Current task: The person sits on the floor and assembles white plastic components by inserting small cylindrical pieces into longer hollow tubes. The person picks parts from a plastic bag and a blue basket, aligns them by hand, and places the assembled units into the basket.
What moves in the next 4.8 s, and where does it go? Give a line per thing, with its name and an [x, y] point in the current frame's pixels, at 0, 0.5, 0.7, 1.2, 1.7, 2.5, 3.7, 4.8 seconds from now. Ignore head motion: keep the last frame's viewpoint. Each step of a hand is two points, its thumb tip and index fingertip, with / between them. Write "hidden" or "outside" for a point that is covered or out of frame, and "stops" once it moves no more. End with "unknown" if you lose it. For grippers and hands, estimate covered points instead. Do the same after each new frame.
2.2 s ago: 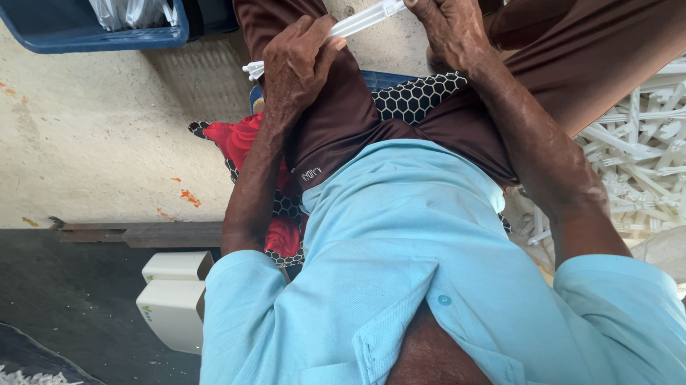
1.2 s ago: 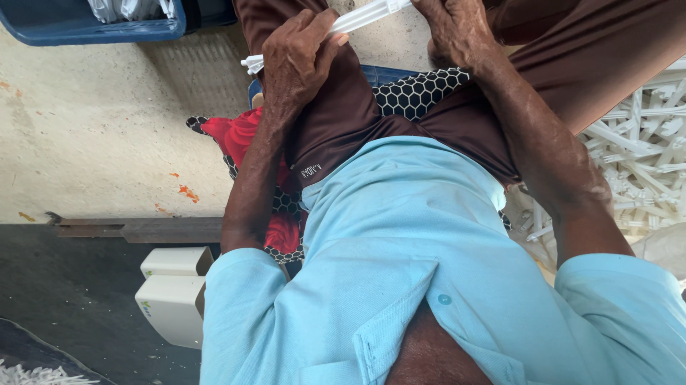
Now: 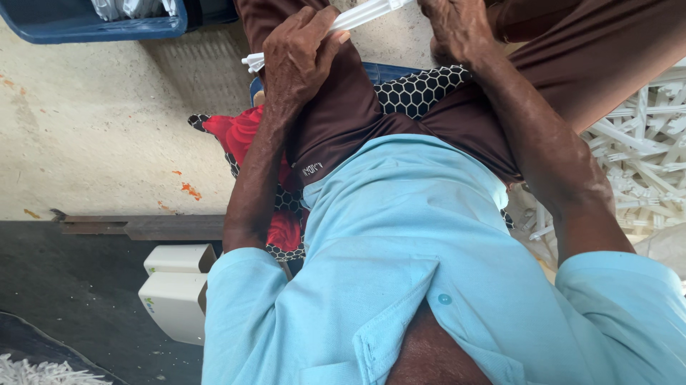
white plastic lever assembly: [330, 27] [329, 25] [329, 26] [330, 27] [329, 27] [328, 27] [325, 29] [326, 8]
left hand: [349, 34]/[334, 13] [349, 33]/[334, 11] [350, 34]/[335, 10] [350, 34]/[336, 10] [350, 35]/[335, 11] [348, 35]/[335, 10] [350, 31]/outside [336, 13]/outside
right hand: outside/[426, 10] outside/[427, 12] [423, 3]/[426, 10] [419, 7]/[425, 10] [423, 7]/[428, 15] [415, 3]/[419, 10] [416, 7]/[420, 9] outside

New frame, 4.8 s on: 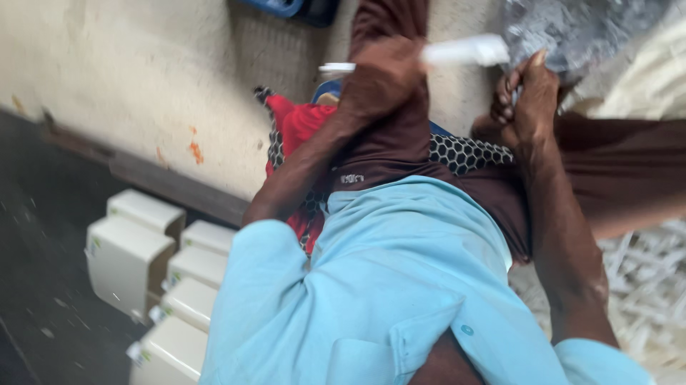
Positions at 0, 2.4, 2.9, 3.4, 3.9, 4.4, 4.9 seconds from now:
pair of long white plastic parts: hidden hidden hidden outside [557, 49] [431, 25] [397, 31]
small white cylindrical pins: hidden hidden hidden hidden hidden [536, 65] [554, 59]
left hand: [424, 66]/[412, 37] outside outside [601, 102]/[659, 14] [492, 97]/[484, 67] [418, 55]/[415, 35] [404, 49]/[388, 46]

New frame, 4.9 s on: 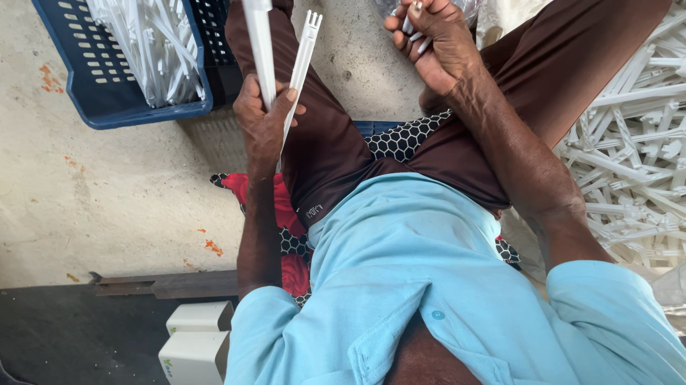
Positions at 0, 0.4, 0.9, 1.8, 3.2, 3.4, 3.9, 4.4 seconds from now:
pair of long white plastic parts: [281, 75] [285, 84] [298, 102] [315, 104] stops
small white cylindrical pins: [414, 24] [396, 34] [368, 56] hidden hidden hidden hidden hidden
left hand: [294, 85]/[284, 89] [290, 99]/[289, 95] [305, 101]/[302, 102] [317, 105]/[310, 108] stops
right hand: [413, 3]/[413, 10] [383, 33]/[385, 35] [363, 60]/[366, 56] [360, 68]/[370, 71] [367, 66]/[379, 77] [374, 71]/[382, 72] [373, 74]/[380, 77] [377, 76]/[386, 80]

